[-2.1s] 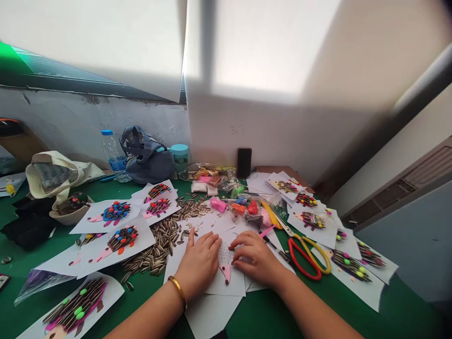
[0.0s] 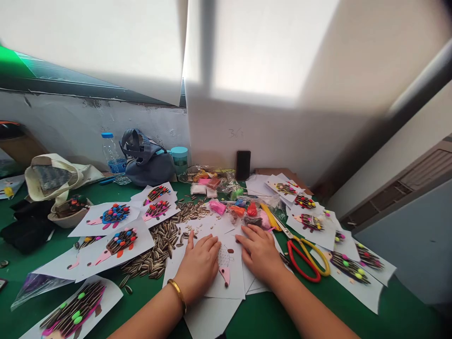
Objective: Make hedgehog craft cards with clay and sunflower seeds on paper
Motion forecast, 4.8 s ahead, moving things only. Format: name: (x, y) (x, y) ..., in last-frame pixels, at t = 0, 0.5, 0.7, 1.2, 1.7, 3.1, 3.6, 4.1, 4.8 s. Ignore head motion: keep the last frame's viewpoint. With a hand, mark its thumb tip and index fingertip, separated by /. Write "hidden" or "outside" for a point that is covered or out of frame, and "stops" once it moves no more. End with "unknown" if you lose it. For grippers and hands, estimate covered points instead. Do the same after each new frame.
right hand: (245, 248)/(235, 238) (242, 250)/(236, 247) (236, 253)/(230, 239) (235, 249)/(231, 231) (238, 268)/(235, 245) (243, 246)/(236, 239) (241, 247)/(234, 238) stops

